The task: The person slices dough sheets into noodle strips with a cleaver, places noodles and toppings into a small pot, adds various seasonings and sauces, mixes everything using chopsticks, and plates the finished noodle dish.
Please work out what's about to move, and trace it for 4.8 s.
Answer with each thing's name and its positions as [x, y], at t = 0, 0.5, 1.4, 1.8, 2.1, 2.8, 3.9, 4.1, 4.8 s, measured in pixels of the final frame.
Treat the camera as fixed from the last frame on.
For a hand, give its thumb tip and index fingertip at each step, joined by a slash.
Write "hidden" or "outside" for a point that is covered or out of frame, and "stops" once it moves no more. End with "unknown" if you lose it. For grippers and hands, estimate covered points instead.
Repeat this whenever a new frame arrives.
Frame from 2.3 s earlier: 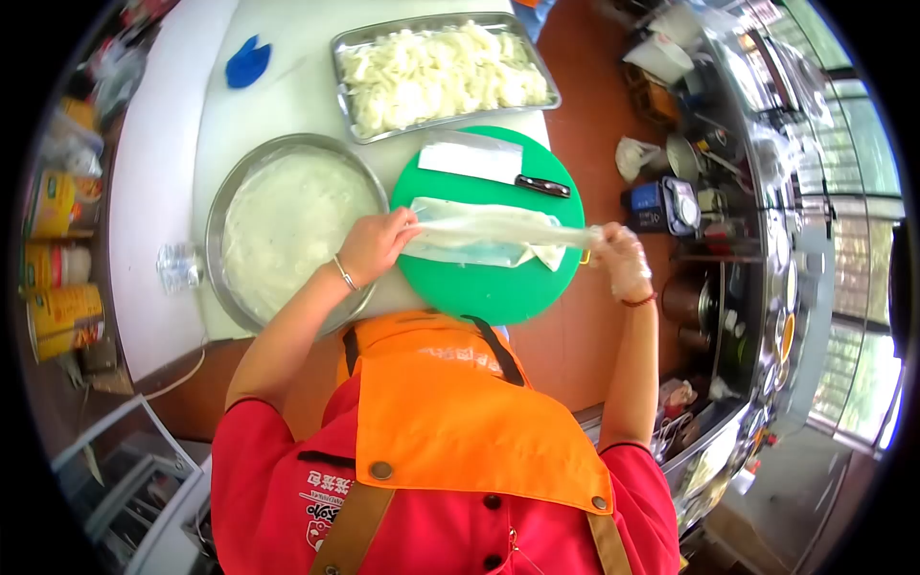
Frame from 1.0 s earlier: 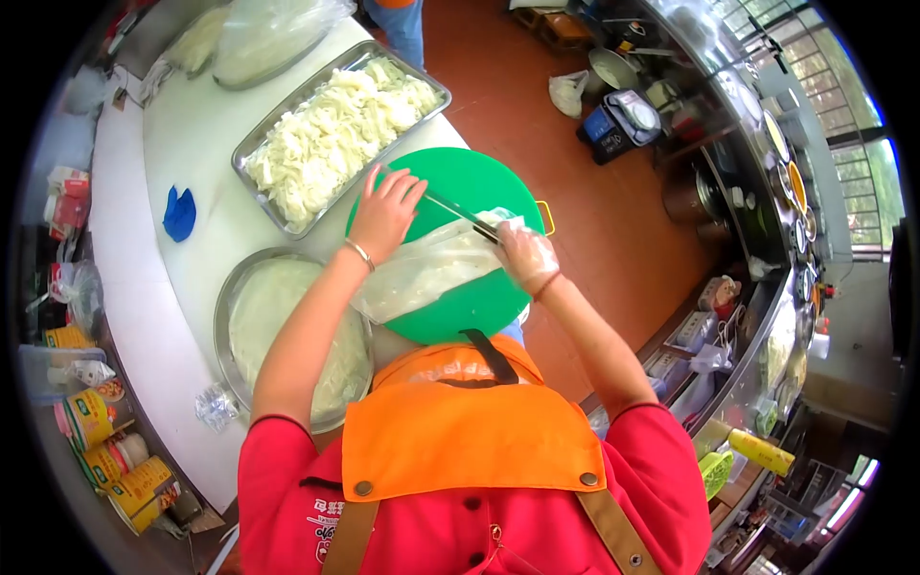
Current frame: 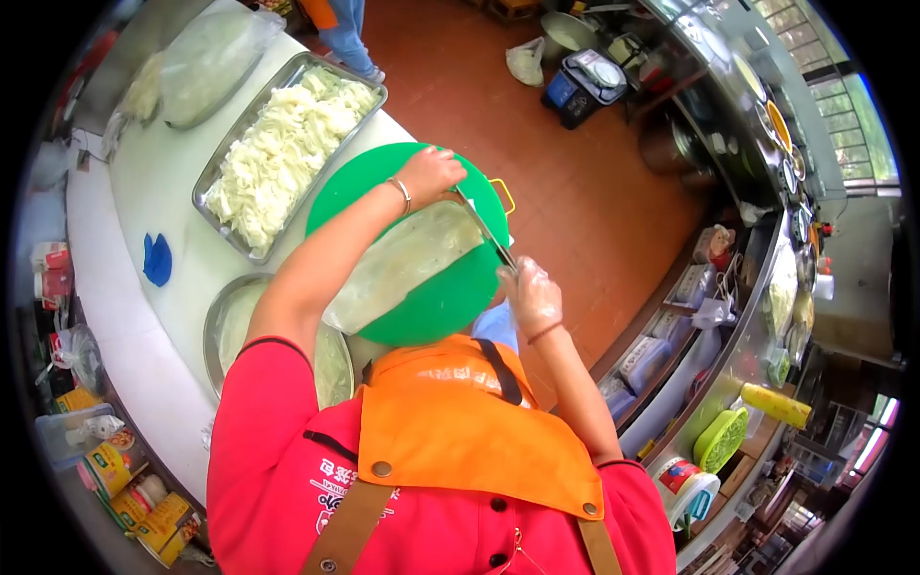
cleaver with black handle: [482, 226] [470, 231] [449, 241] [443, 257] [438, 258] [420, 258] [400, 277] [402, 280] [391, 281]
left hand: [456, 202]/[453, 183] [440, 203]/[441, 187] [423, 226]/[418, 209] [416, 234]/[411, 218] [411, 238]/[406, 221] [392, 239]/[383, 220] [383, 268]/[366, 246] [379, 264]/[364, 244] [368, 270]/[351, 247]
right hand: [500, 274]/[516, 275] [487, 273]/[503, 275] [474, 287]/[491, 288] [464, 304]/[482, 306] [457, 305]/[476, 306] [447, 305]/[468, 306] [427, 318]/[446, 315] stops

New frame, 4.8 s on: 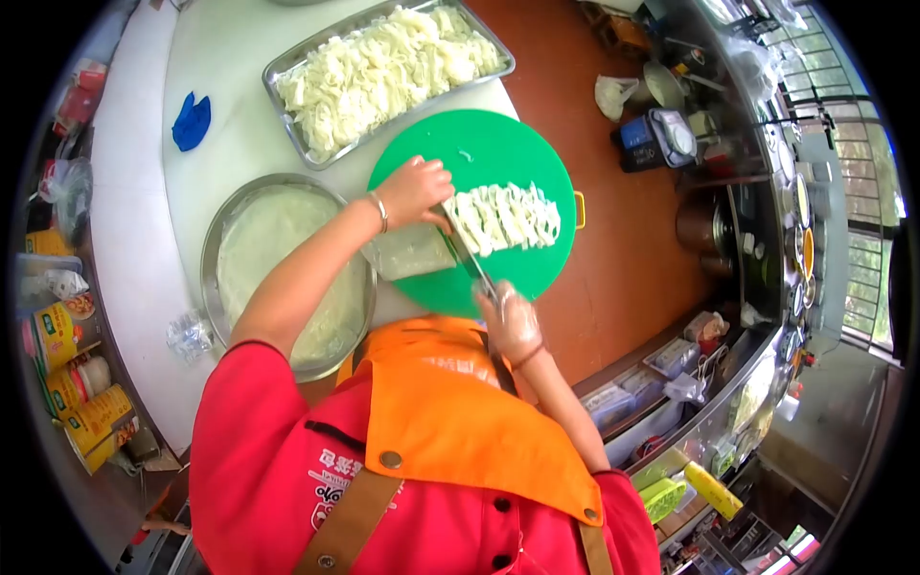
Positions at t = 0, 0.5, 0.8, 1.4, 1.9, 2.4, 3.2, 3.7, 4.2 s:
cleaver with black handle: [464, 244] [450, 251] [446, 252] [480, 188] [461, 161] stops
folded white dough sheet: [408, 252] [408, 252] [408, 252] [388, 245] [387, 238] [387, 238] [387, 238] [387, 238] [403, 252]
large bunch of noodle strips: [505, 217] [505, 217] [505, 217] [505, 217] [484, 221] [483, 220] [450, 49] [438, 50] [438, 50]
left hand: [445, 224]/[439, 194] [431, 236]/[424, 207] [427, 236]/[416, 204] [405, 233]/[405, 225] [432, 226]/[433, 226] [477, 207]/[478, 209] [412, 31]/[413, 34] [382, 217]/[378, 192] [400, 244]/[395, 229]
right hand: [482, 297]/[496, 300] [466, 300]/[479, 304] [468, 301]/[483, 304] [517, 262]/[530, 258] [528, 174]/[538, 165] [472, 220]/[489, 210] [452, 14]/[464, 12] [459, 188]/[454, 184] [516, 177]/[514, 153]

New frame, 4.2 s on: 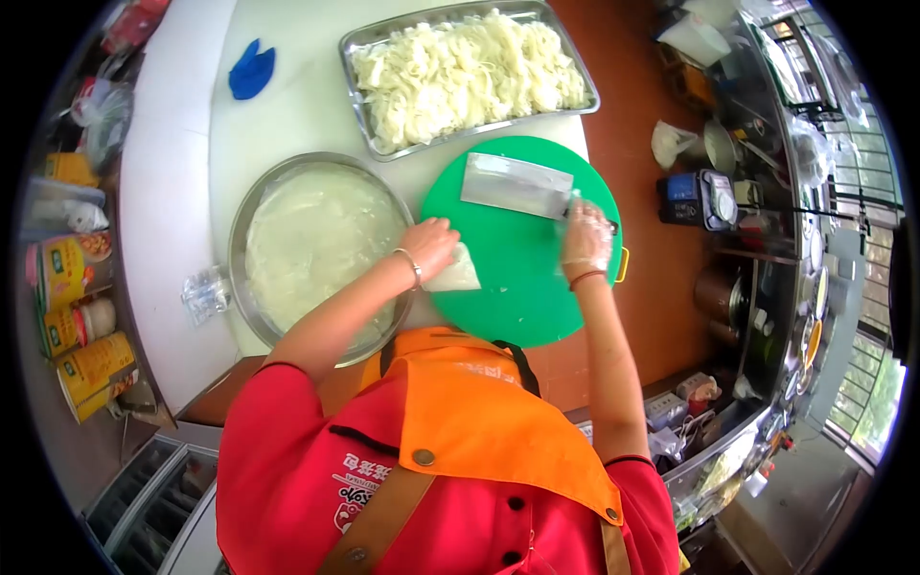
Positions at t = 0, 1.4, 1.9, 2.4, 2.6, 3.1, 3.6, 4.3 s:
cleaver with black handle: [526, 190] [545, 252] [541, 267] [541, 260] [548, 267] [537, 265] [524, 262] [508, 269]
folded white dough sheet: [451, 269] [541, 290] stops
left hand: [448, 258]/[447, 243] [501, 217]/[508, 190] [517, 237]/[522, 221] [513, 220]/[518, 209] [521, 224]/[524, 215] [510, 221]/[511, 214] [496, 220]/[498, 211] [481, 236]/[480, 225]
right hand: [577, 222]/[580, 198] [558, 324]/[572, 322] [549, 318]/[567, 317] [548, 314]/[566, 311] [556, 325]/[576, 322] [545, 323]/[562, 326] [527, 308]/[545, 314] [515, 322]/[532, 327]

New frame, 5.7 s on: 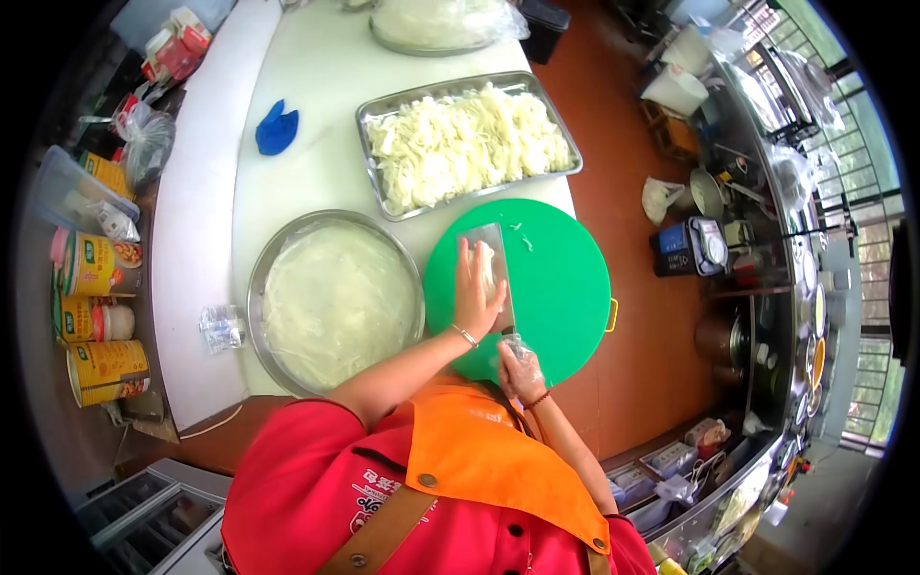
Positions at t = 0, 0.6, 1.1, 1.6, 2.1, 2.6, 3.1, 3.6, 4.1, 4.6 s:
cleaver with black handle: [496, 283] [522, 212] [520, 257] stops
small bunch of noodle strips: [486, 269] [395, 168] hidden hidden hidden hidden hidden hidden hidden hidden
left hand: [503, 282]/[479, 244] [389, 161]/[378, 143] [416, 183]/[401, 161] [451, 275]/[455, 261] [560, 357]/[569, 339] [607, 468]/[605, 455] [587, 469]/[581, 459] [571, 477]/[565, 475] [592, 475]/[596, 459] [603, 462]/[606, 449]
right hand: [499, 353]/[498, 354] [531, 276]/[541, 282] [549, 308]/[566, 308] [586, 333]/[587, 331] [628, 400]/[646, 378] [642, 428]/[670, 395] [583, 435]/[610, 396] [590, 412]/[577, 380] [644, 434]/[635, 427] [567, 481]/[567, 479]

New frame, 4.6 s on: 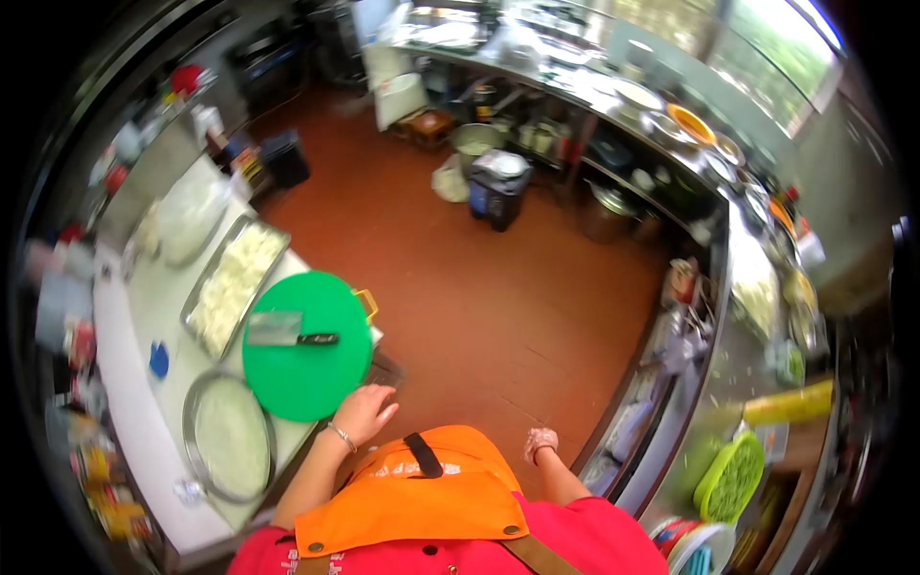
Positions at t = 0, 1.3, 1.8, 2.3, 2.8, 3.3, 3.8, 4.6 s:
left hand: [395, 407]/[391, 395] [209, 432]/[201, 432] [198, 420]/[197, 423] [196, 416]/[196, 415] [211, 419]/[209, 421] [235, 456]/[230, 452] [213, 461]/[211, 459] [234, 461]/[231, 458]
right hand: [527, 449]/[529, 447] [298, 390]/[307, 396] [271, 405]/[280, 408] [277, 404]/[281, 404] [229, 406]/[243, 411] [233, 410]/[235, 408] [224, 400]/[227, 397] [253, 409]/[253, 404]

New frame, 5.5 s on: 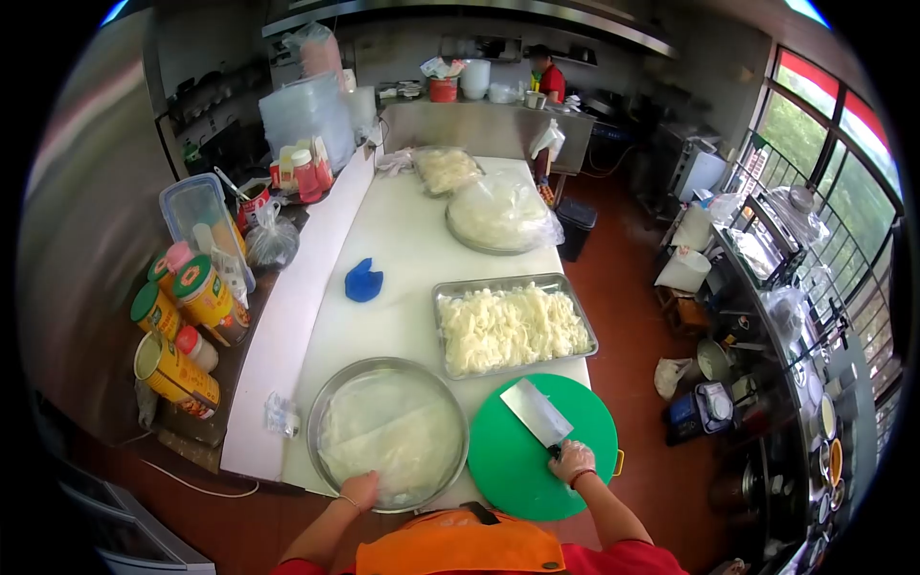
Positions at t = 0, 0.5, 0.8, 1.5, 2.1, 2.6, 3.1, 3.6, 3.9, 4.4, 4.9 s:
cleaver with black handle: [539, 417] [538, 376] [522, 358] stops
thin translucent dough sheet: [398, 448] [399, 449] [396, 445] [402, 451] [396, 459] [396, 460] [519, 442] [548, 448] [538, 451] [523, 446] [523, 446]
left hand: [375, 487]/[373, 484] [379, 496]/[377, 495] [390, 503]/[384, 499] [353, 453]/[344, 448] [351, 468]/[347, 467] [356, 466]/[353, 465] [434, 448]/[430, 448] [491, 447]/[492, 443] [471, 478]/[477, 472] [347, 396]/[337, 391] [349, 395]/[342, 391]
right hand: [553, 458]/[565, 451] [545, 415]/[560, 414] [538, 388]/[548, 382] [466, 421]/[462, 408] [432, 413]/[436, 411] [436, 443]/[435, 438] [602, 436]/[601, 433] [606, 433]/[609, 433] [600, 460]/[602, 457] [539, 464]/[541, 462] [495, 471]/[498, 469]

